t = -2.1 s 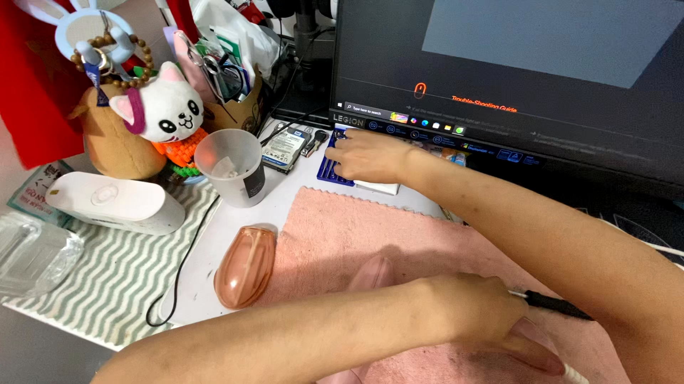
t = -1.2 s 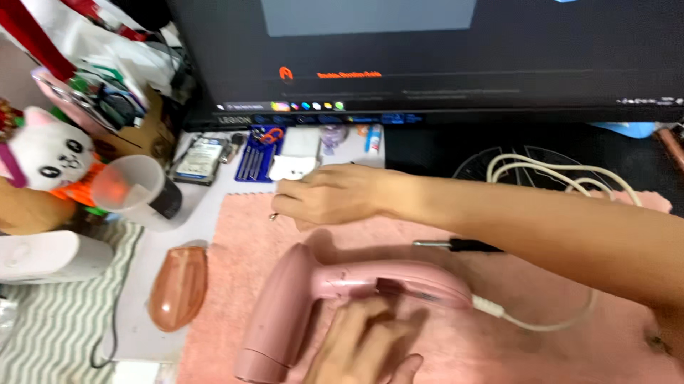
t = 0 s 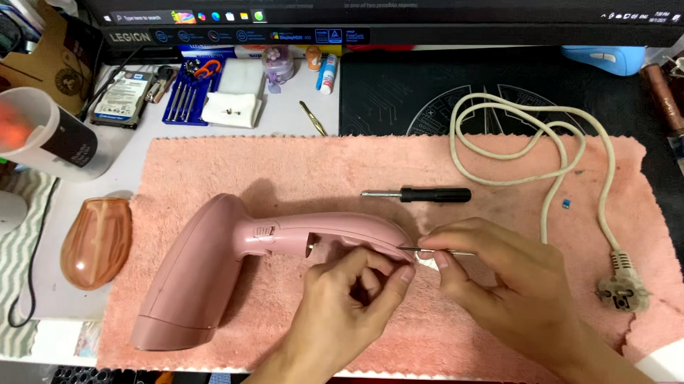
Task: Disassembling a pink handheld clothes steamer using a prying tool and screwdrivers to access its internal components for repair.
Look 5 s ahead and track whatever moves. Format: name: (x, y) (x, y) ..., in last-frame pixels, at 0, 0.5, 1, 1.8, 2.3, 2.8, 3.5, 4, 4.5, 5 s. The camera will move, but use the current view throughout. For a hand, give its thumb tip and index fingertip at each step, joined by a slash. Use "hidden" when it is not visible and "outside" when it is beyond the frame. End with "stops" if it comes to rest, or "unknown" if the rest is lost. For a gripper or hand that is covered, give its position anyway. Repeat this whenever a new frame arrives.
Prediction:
pink handheld clothes steamer: (262, 236) (263, 235) (261, 238) (264, 241) (259, 240) (257, 238) (253, 235) (250, 237) (251, 240) (256, 253)
thin silver precision screwdriver: (436, 251) (405, 247) (414, 230) (396, 244) (394, 251) hidden hidden (385, 238) (397, 249) (408, 260)
left hand: (408, 273)/(395, 279) (410, 265)/(385, 298) (409, 266)/(387, 299) (417, 275)/(402, 296) (413, 275)/(392, 302) (409, 263)/(398, 297) (400, 285)/(370, 313) (207, 244)/(252, 221) (240, 239)/(262, 238) (235, 262)/(222, 268)
right hand: (438, 253)/(423, 245) (434, 255)/(414, 249) (410, 243)/(398, 244) (413, 253)/(407, 256) (419, 277)/(402, 261) (391, 250)/(406, 256) (409, 270)/(400, 257) (400, 248)/(392, 245) (401, 257)/(393, 254) (419, 264)/(427, 281)

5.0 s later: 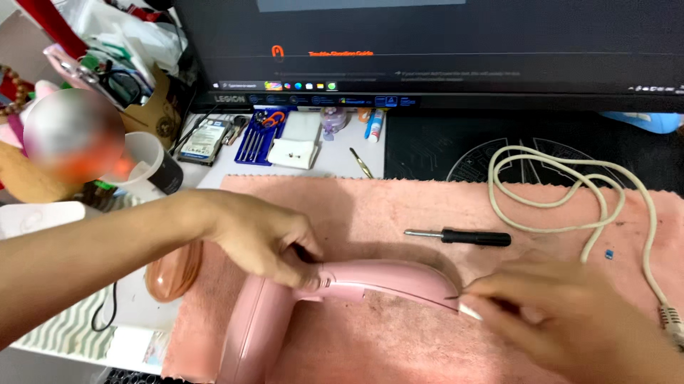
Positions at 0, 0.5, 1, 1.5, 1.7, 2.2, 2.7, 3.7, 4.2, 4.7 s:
pink handheld clothes steamer: (324, 281) (334, 280) (361, 267) (368, 274) (361, 273) (350, 287) (362, 273) (360, 278) (357, 257) (354, 229)
thin silver precision screwdriver: (462, 297) (407, 240) (437, 204) (441, 210) (441, 209) (439, 212) (489, 210) (414, 253) hidden hidden
left hand: (307, 287)/(294, 292) (322, 293)/(303, 293) (357, 277)/(353, 293) (361, 279)/(336, 288) (346, 275)/(365, 258) (317, 325)/(328, 245) (328, 312)/(332, 238) (327, 300)/(338, 247) (334, 292)/(353, 229) (323, 258)/(344, 187)
right hand: (473, 301)/(481, 318) (424, 251)/(417, 267) (453, 215)/(449, 242) (458, 217)/(463, 250) (458, 217)/(454, 243) (471, 229)/(456, 245) (511, 217)/(488, 230) (428, 238)/(418, 226) (354, 276)/(390, 278) (366, 236)/(348, 226)

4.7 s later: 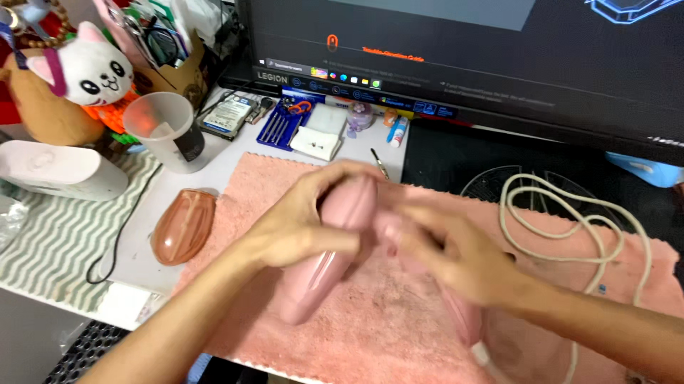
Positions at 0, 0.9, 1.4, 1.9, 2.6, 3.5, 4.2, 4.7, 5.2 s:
pink handheld clothes steamer: (383, 224) (345, 258) (357, 264) (354, 258) (357, 258) (369, 272) stops
thin silver precision screwdriver: hidden hidden (453, 267) (478, 278) (470, 308) (511, 332) (504, 330) (481, 317) (482, 314)
left hand: (353, 246)/(380, 183) (331, 300)/(301, 258) (347, 257)/(366, 236) (390, 278)/(406, 265) (389, 278)/(396, 276) (394, 260)/(389, 277) (393, 262)/(396, 273) (393, 267)/(393, 273) (394, 270)/(399, 271)
right hand: (393, 233)/(373, 221) (437, 317)/(422, 241) (469, 278)/(462, 273) (497, 288)/(473, 272) (508, 330)/(490, 311) (540, 355)/(530, 332) (521, 353)/(514, 334) (487, 335)/(486, 331) (493, 329)/(501, 335)

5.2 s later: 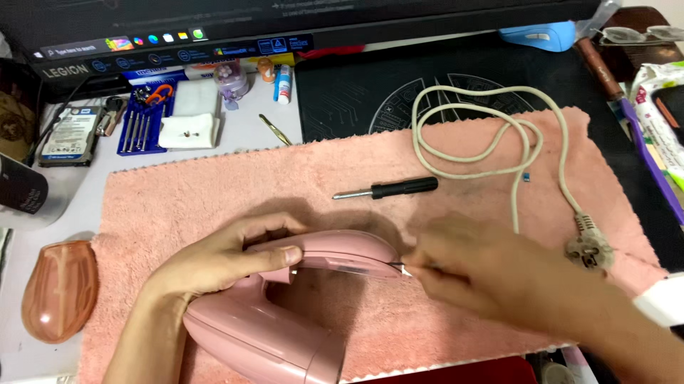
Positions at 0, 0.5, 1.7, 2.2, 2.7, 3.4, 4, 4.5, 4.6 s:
pink handheld clothes steamer: (273, 271) (269, 272) (260, 272) (242, 258) (235, 262) (240, 263) (246, 265) (241, 265) (240, 264)
thin silver precision screwdriver: (402, 263) (398, 263) (376, 235) (281, 253) hidden hidden hidden (311, 255) (313, 254)
left hand: (301, 253)/(313, 248) (300, 255)/(311, 253) (269, 242)/(264, 269) (262, 283)/(279, 273) (251, 287)/(244, 284) (259, 288)/(289, 256) (263, 293)/(286, 269) (260, 292)/(271, 282) (260, 290)/(270, 282)
right hand: (415, 276)/(426, 278) (411, 291)/(406, 279) (359, 255)/(349, 254) (304, 254)/(316, 262) (286, 286)/(307, 290) (327, 263)/(337, 279) (331, 273)/(347, 280) (340, 279)/(323, 261) (333, 278)/(328, 258)

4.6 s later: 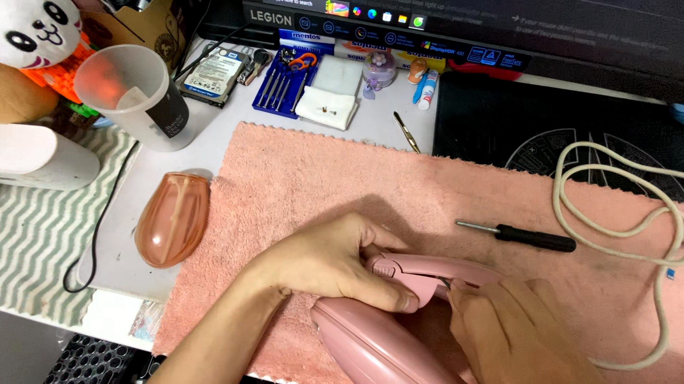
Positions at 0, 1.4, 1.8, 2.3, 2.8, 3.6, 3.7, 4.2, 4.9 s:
pink handheld clothes steamer: (389, 269) (386, 272) (387, 271) (390, 297) (394, 338) (356, 356) (354, 366) outside (361, 373)
thin silver precision screwdriver: (444, 281) (414, 279) (501, 268) (615, 253) (585, 287) (533, 345) (534, 362) (410, 368) (439, 369)
left hand: (413, 306)/(414, 298) (411, 308)/(417, 297) (409, 308)/(417, 298) (425, 362)/(457, 235) (414, 374)/(450, 341) (315, 340)/(338, 254) (312, 344)/(340, 264) outside/(374, 366) outside/(380, 348)
right hand: (462, 314)/(459, 291) (436, 297)/(438, 305) (508, 289)/(478, 287) (631, 270)/(614, 273) (537, 383)/(533, 289) outside/(509, 334) outside/(511, 348) outside outside

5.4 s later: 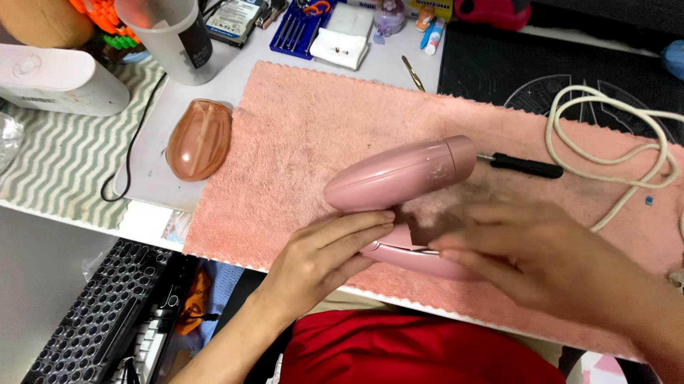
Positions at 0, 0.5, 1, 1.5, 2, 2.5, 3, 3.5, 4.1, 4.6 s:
pink handheld clothes steamer: (374, 245) (379, 240) (411, 201) (430, 190) (437, 189) (442, 187) (431, 192) (382, 236) (411, 167) (434, 138)
thin silver precision screwdriver: (430, 252) (486, 228) (506, 184) (515, 191) (515, 191) (515, 191) (515, 191) (515, 191) hidden hidden
left hand: (378, 257)/(389, 224) (381, 257)/(393, 224) (472, 290)/(469, 237) (583, 218)/(581, 204) (555, 229)/(513, 241) (539, 252)/(529, 251) (597, 209)/(591, 208) (358, 273)/(377, 275) (399, 220)/(401, 198) (470, 162)/(474, 105)
right hand: (456, 258)/(433, 249) (493, 234)/(480, 234) (530, 185)/(514, 178) (538, 246)/(532, 227) (546, 254)/(536, 239) (571, 241)/(546, 230) (551, 243)/(540, 220) (471, 297)/(499, 279) (465, 224)/(496, 151) (502, 198)/(499, 124)

